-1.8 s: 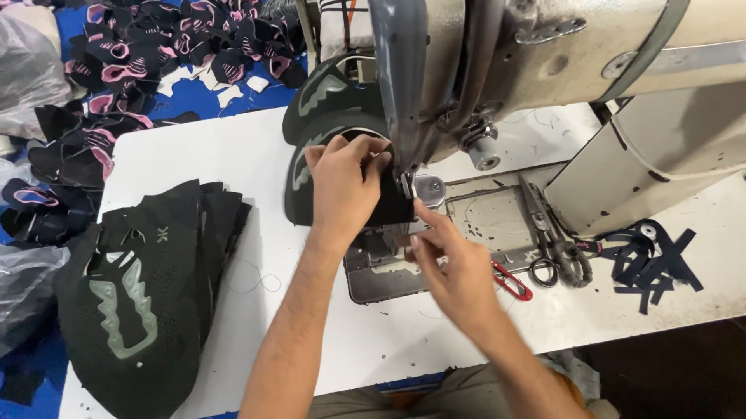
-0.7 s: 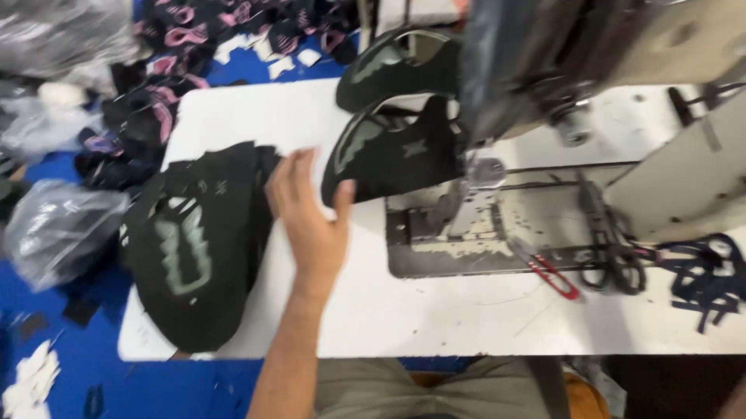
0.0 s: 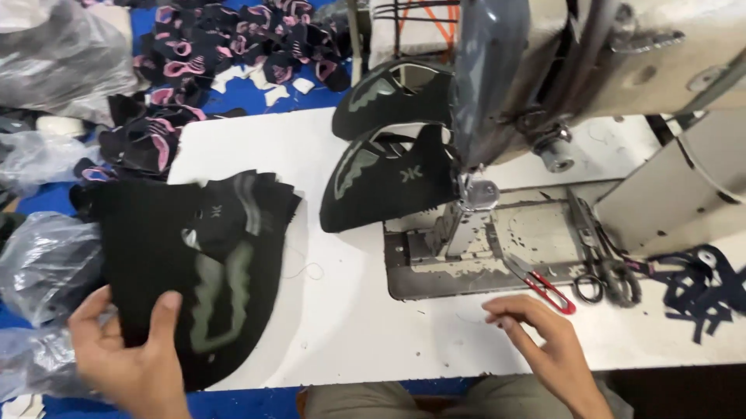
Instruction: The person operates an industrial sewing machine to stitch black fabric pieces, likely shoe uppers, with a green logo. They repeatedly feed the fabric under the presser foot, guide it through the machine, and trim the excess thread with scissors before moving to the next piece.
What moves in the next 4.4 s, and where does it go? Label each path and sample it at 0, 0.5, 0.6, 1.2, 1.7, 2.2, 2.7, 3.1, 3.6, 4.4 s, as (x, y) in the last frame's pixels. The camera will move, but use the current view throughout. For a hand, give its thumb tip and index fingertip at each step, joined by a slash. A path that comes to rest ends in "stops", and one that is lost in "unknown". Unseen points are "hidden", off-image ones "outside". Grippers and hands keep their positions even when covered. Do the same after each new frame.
black shoe upper with green logo: (186, 274) (400, 298) (404, 300) (410, 249) (399, 239) (402, 228) (396, 212) (391, 197) (385, 195) (391, 224)
left hand: (174, 295)/(112, 297) (396, 300)/(370, 257) (413, 284)/(384, 245) (426, 213)/(417, 201) (416, 198)/(410, 188) (416, 186)/(409, 176) (414, 160)/(410, 154) (424, 143)/(421, 136) (422, 140)/(420, 123) (450, 220)/(442, 209)
right hand: (507, 320)/(495, 309) (462, 289)/(452, 278) (463, 290)/(454, 276) (464, 228)/(448, 245) (453, 224)/(441, 236) (476, 227)/(474, 221) (469, 208)/(469, 207) (472, 218)/(467, 200) outside (469, 247)/(455, 249)

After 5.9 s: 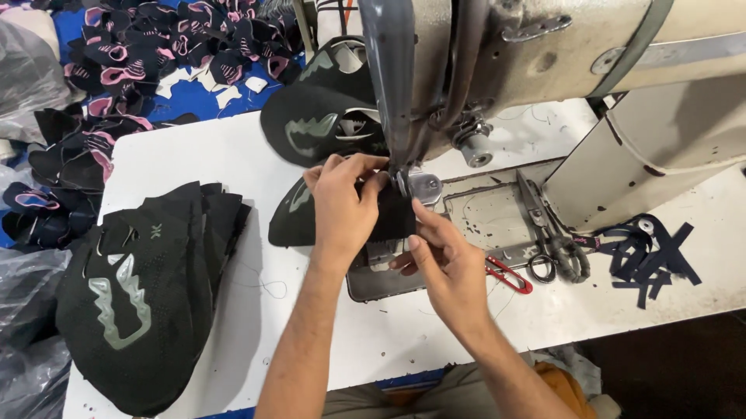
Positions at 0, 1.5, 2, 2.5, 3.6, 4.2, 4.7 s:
black shoe upper with green logo: (338, 209) (347, 185) stops
black shoe upper with green logo: (131, 300) (131, 300) (131, 300) hidden (349, 257) (343, 256) (341, 240)
left hand: (381, 173)/(383, 164) (332, 272)/(323, 248) unknown
right hand: (413, 239)/(415, 203) (497, 354)/(483, 332) (478, 366)/(459, 352) (507, 304)/(474, 279) (424, 223)/(416, 234) (431, 242)/(429, 232) (436, 215)/(434, 210)

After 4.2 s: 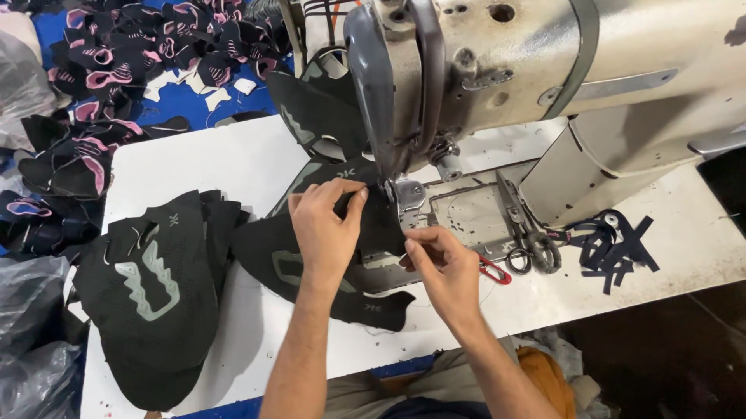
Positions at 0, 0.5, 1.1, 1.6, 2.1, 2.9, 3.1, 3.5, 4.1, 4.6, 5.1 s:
black shoe upper with green logo: (332, 256) (333, 242) (305, 216) (315, 227) (338, 254) (337, 240) (336, 237) (337, 233) (322, 203) (322, 202) (327, 197)
metal sewing machine lever: (718, 144) (718, 144) (718, 144) (712, 151) (714, 157) (714, 157) (714, 157) (714, 157) (714, 157) (706, 164) (701, 156)
left hand: (365, 192)/(361, 194) (361, 177)/(357, 178) (367, 146)/(364, 146) (360, 200)/(348, 182) (396, 254)/(388, 242) (383, 214)/(378, 208) (386, 215)/(379, 203) (376, 190)/(377, 183) (366, 164)/(365, 158) (360, 160)/(355, 148) (138, 318)/(80, 352)
right hand: (410, 243)/(409, 234) (414, 219)/(413, 215) (508, 200)/(508, 172) (656, 194)/(704, 151) (414, 274)/(405, 281) (410, 234)/(401, 236) (421, 239)/(419, 223) (413, 230)/(411, 214) (424, 237)/(420, 205) (628, 189)/(677, 157) (509, 311)/(498, 295)

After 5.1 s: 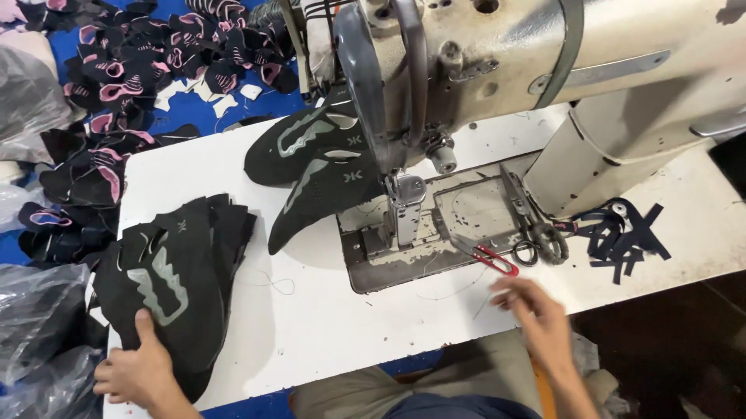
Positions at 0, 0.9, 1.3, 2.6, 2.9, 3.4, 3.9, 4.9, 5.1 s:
black shoe upper with green logo: (161, 291) (157, 304) (172, 333) (369, 321) (350, 313) (336, 251) (332, 245) (336, 217) (324, 204)
left hand: (152, 320)/(98, 355) (170, 308)/(106, 331) (188, 368)/(157, 332) (336, 285)/(328, 278) (378, 265)/(367, 255) (377, 195)/(371, 198) (370, 183)/(364, 187) (363, 153)/(360, 157) (369, 145)/(365, 145)
right hand: (514, 295)/(502, 280) (412, 346)/(398, 342) (391, 348)/(377, 342) (459, 298)/(460, 295) (436, 273)/(426, 263) (407, 219)/(403, 230) (402, 231)/(402, 224) (414, 203)/(411, 198) (409, 213)/(404, 197)

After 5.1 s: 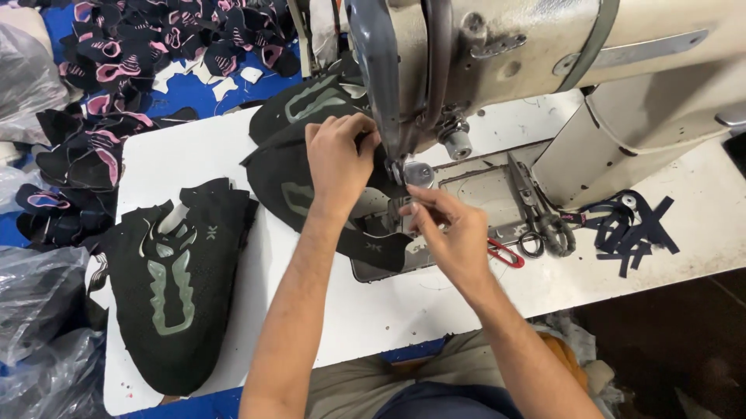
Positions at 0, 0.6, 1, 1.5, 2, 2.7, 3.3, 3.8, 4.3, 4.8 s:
black shoe upper with green logo: (326, 196) (323, 195) (323, 207) (342, 220) (349, 224) (334, 199) (325, 187) (324, 169) stops
black shoe upper with green logo: (171, 291) (171, 291) (171, 291) (171, 291) (171, 291) (171, 291) (171, 291) (171, 291) (154, 286) (373, 295)
metal sewing machine lever: (731, 120) (717, 134) (740, 122) stops
left hand: (375, 133)/(370, 134) (375, 129)/(370, 122) (386, 248)/(378, 234) (384, 203)/(378, 198) (390, 198)/(383, 191) (374, 160)/(374, 157) (359, 142)/(357, 139) (290, 177)/(263, 162) (137, 303)/(106, 325) (359, 296)/(336, 277)
right hand: (415, 207)/(411, 189) (664, 150)/(710, 120) (551, 212)/(552, 187) (415, 226)/(405, 246) (430, 216)/(424, 212) (411, 217)/(410, 191) (549, 180)/(567, 138) (651, 186)/(663, 171) (473, 282)/(460, 274) (432, 261)/(419, 256)

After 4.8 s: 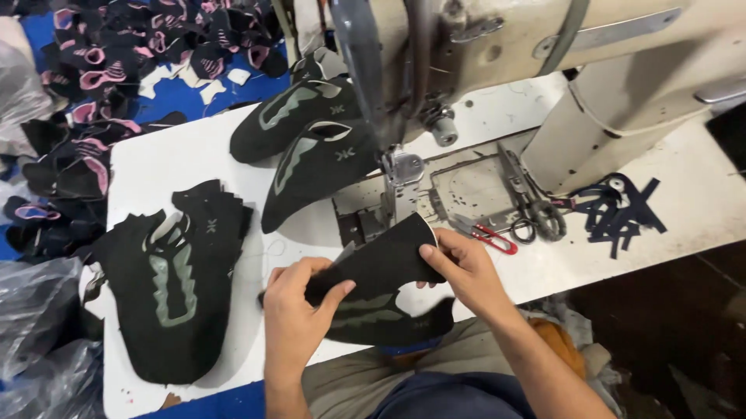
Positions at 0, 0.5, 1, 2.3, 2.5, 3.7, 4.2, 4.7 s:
black shoe upper with green logo: (367, 285) (348, 245) (337, 224) (312, 190) (311, 191) (338, 210) (339, 210) (321, 180)
left hand: (353, 288)/(330, 269) (351, 213)/(344, 201) (342, 185)/(337, 177) (343, 124)/(339, 124) (341, 123)/(337, 123) (378, 186)/(370, 182) (378, 178)/(372, 168) (362, 144)/(362, 141)
right hand: (425, 250)/(412, 246) (411, 208)/(394, 228) (398, 200)/(384, 215) (436, 204)/(428, 168) (636, 133)/(682, 83) (412, 209)/(402, 220) (419, 206)/(414, 194) (398, 210)/(398, 183)

